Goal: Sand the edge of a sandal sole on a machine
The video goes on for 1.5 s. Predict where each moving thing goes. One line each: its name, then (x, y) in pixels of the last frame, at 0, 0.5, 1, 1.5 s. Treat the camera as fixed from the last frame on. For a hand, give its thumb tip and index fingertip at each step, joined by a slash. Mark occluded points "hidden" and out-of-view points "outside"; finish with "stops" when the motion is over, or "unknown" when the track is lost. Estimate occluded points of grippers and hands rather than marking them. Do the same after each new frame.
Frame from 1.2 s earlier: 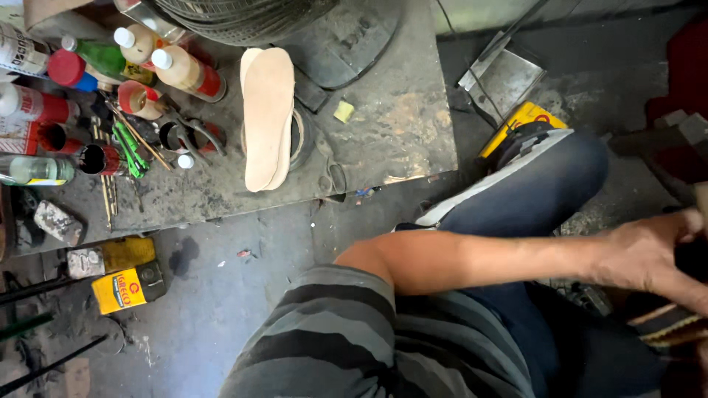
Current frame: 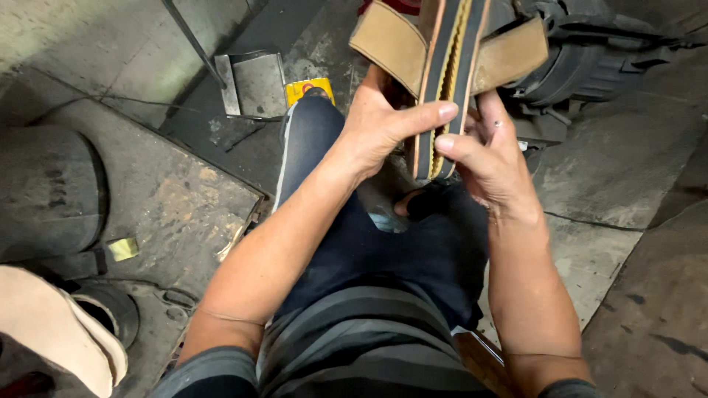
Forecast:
pair of tan-strapped sandals with striped soles: (451, 69) (466, 29) (498, 46) (475, 193)
left hand: (447, 108)/(423, 60) (458, 139)/(427, 40) (429, 162)/outside (412, 272)/(484, 110)
right hand: (442, 141)/(447, 78) (411, 172)/(447, 114) (450, 184)/(541, 88) (481, 234)/(548, 134)

